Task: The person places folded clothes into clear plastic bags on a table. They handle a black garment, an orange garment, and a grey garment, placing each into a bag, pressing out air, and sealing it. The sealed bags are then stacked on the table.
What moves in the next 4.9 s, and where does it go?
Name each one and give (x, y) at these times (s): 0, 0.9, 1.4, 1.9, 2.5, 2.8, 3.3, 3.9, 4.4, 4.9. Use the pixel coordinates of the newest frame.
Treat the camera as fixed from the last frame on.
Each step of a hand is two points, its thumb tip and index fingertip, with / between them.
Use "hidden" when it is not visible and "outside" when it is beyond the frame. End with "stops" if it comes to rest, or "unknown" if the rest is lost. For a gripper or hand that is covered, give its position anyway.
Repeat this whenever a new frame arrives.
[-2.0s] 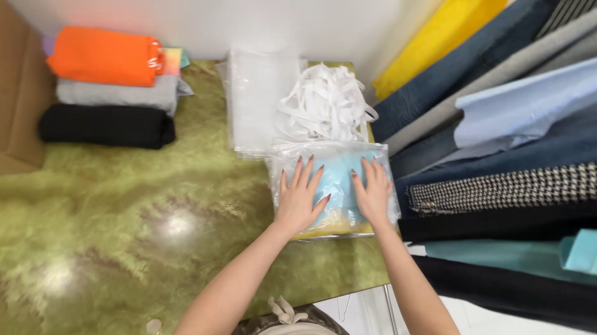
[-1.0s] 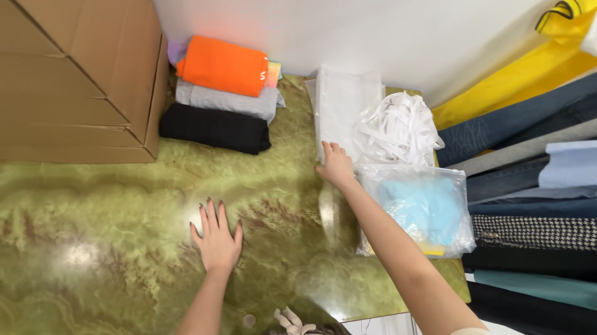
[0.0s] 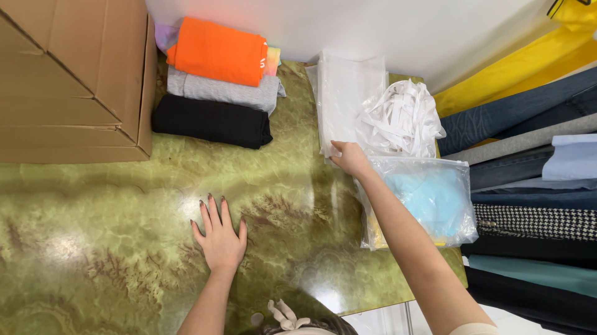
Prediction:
large clear plastic zip bag: (349, 104) (350, 97) (327, 76) (303, 135) (269, 188) (159, 210) (109, 243) (119, 242) (91, 255) (44, 249)
left hand: (241, 220)/(224, 201) (240, 222)/(223, 201) (240, 222)/(223, 202) (289, 229)/(266, 191) (165, 250)/(175, 230) outside/(2, 285) outside (114, 324)/(83, 310) outside/(40, 322) outside
right hand: (333, 158)/(333, 143) (345, 132)/(346, 133) (353, 96)/(351, 102) (352, 120)/(351, 130) (359, 163)/(360, 168) (272, 198)/(285, 204) (220, 269)/(223, 269) (244, 274)/(247, 249) (217, 292)/(216, 265) (154, 272)/(158, 261)

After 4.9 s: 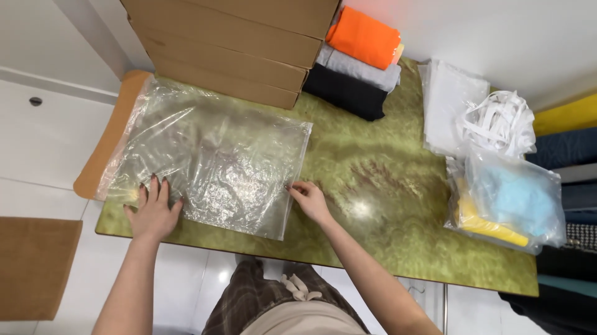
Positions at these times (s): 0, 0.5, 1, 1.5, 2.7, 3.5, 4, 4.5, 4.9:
large clear plastic zip bag: (210, 156) (196, 149) (195, 149) (217, 145) (221, 148) (218, 149) (234, 152) (252, 159) (250, 166)
folded black garment: (344, 92) (344, 92) (344, 92) (344, 92) (341, 166) (356, 182) (303, 186) (227, 155) (188, 150)
left hand: (180, 199)/(165, 183) (286, 168)/(266, 164) (282, 157)/(279, 158) (286, 143)/(286, 148) (300, 156)/(296, 162) (300, 163)/(296, 167) (319, 166)/(317, 169) (335, 172)/(329, 177) (322, 169)/(322, 179)
right hand: (289, 191)/(290, 186) (275, 187)/(274, 180) (283, 187)/(281, 183) (342, 125)/(336, 115) (331, 161)/(353, 149) (343, 181)/(358, 163) (303, 181)/(302, 160) (233, 142)/(239, 137) (198, 151)/(211, 140)

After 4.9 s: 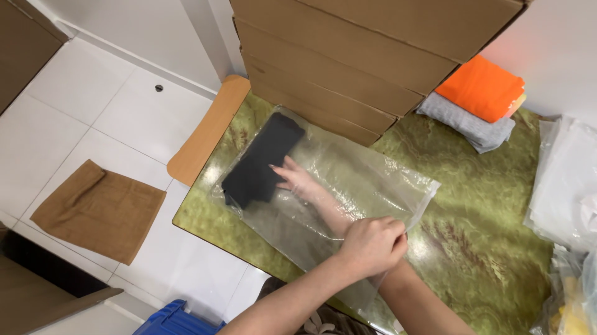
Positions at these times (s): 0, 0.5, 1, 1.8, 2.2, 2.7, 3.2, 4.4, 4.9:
large clear plastic zip bag: (322, 205) (318, 192) (330, 184) (332, 179) (339, 175) (361, 170) (367, 171) (426, 202) (426, 204)
folded black garment: (264, 161) (262, 159) (262, 159) (262, 159) (263, 155) (274, 151) (278, 156) (344, 202) (341, 203)
left hand: (400, 232)/(397, 242) (402, 237)/(394, 238) (439, 209)/(424, 208) (444, 165)/(440, 162) (443, 150)/(441, 149) (451, 125)/(449, 120) (458, 141)/(457, 122) (402, 196)/(405, 175) (403, 196)/(407, 176)
right hand: (274, 169)/(287, 158) (417, 213)/(407, 212) (428, 180)/(425, 181) (436, 168)/(433, 170) (436, 177)/(433, 177) (431, 248)/(426, 252) (436, 223)/(431, 227) (407, 198)/(419, 182) (474, 206)/(497, 196)

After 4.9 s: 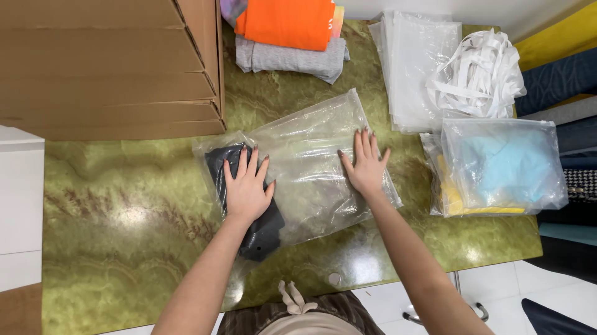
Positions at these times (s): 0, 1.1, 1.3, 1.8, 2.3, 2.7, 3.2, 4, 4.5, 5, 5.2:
large clear plastic zip bag: (300, 175) (303, 178) (304, 178) (307, 179) (304, 178) (305, 190) (252, 209) (232, 227) (244, 211) (244, 200) (244, 198)
folded black garment: (243, 202) (248, 203) (248, 204) (248, 205) (249, 203) (249, 205) (246, 211) (252, 211) (255, 208) (254, 204) (254, 203)
left hand: (274, 181)/(267, 159) (275, 187)/(271, 164) (275, 187)/(271, 165) (274, 187)/(272, 164) (276, 188)/(273, 165) (268, 196)/(261, 171) (224, 213)/(206, 193) (205, 216)/(169, 196) (249, 194)/(236, 168) (250, 189)/(239, 163) (249, 188)/(240, 162)
right hand: (342, 152)/(356, 131) (326, 166)/(341, 147) (318, 157)/(332, 136) (308, 132)/(323, 109) (378, 179)/(390, 173) (385, 191)/(388, 193) (269, 254)/(272, 253) (235, 263)/(229, 251) (250, 212)/(255, 182) (249, 206)/(256, 177) (250, 205)/(256, 176)

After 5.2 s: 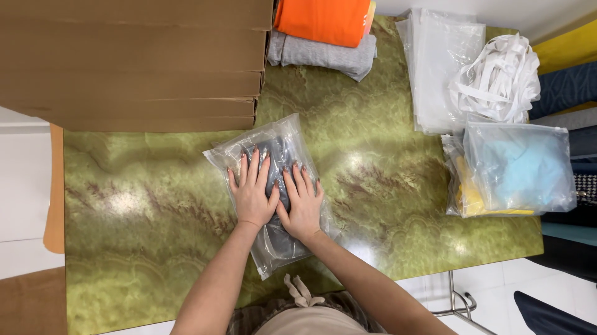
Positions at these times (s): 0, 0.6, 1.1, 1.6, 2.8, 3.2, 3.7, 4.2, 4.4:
large clear plastic zip bag: (271, 194) (275, 199) (275, 204) (291, 224) (477, 285) (544, 266) (543, 249) (548, 253) (540, 250)
folded black garment: (274, 197) (277, 201) (279, 200) (294, 219) (470, 278) (535, 266) (531, 248) (534, 253) (527, 250)
left hand: (276, 184)/(268, 157) (277, 187)/(268, 160) (262, 222)/(225, 207) (270, 217)/(264, 210) (515, 273)/(491, 252) (577, 260)/(563, 245) (570, 284)/(586, 262) (531, 268)/(541, 242) (527, 264)/(542, 240)
right hand: (276, 201)/(285, 172) (280, 204)/(287, 174) (307, 192)/(325, 170) (326, 228)/(330, 218) (507, 287)/(492, 283) (559, 277)/(545, 268) (547, 263)/(532, 262) (557, 260)/(582, 263) (547, 254)/(570, 259)

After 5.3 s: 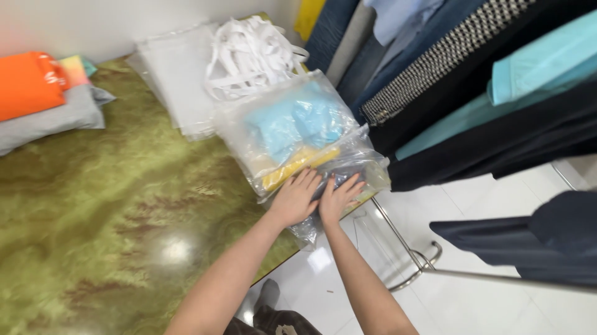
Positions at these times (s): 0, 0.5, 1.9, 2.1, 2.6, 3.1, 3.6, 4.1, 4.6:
clear plastic zip bag: (182, 79) (182, 79) (182, 73) (163, 59) (73, 119) (92, 210) (110, 217) (123, 197) (126, 194)
left hand: (318, 203)/(320, 176) (220, 232)/(222, 215) (104, 212)/(75, 199) (103, 213)/(78, 200) outside/(49, 169) outside/(15, 250) outside/(8, 263) (63, 250)/(75, 257) (4, 270)/(35, 262)
right hand: (332, 177)/(357, 175) (329, 184)/(350, 178) (157, 100)/(163, 105) (136, 77)/(134, 81) (59, 169)/(51, 170) (111, 164)/(116, 154) (134, 177)/(138, 179) (95, 171)/(93, 144) (109, 209)/(120, 189)

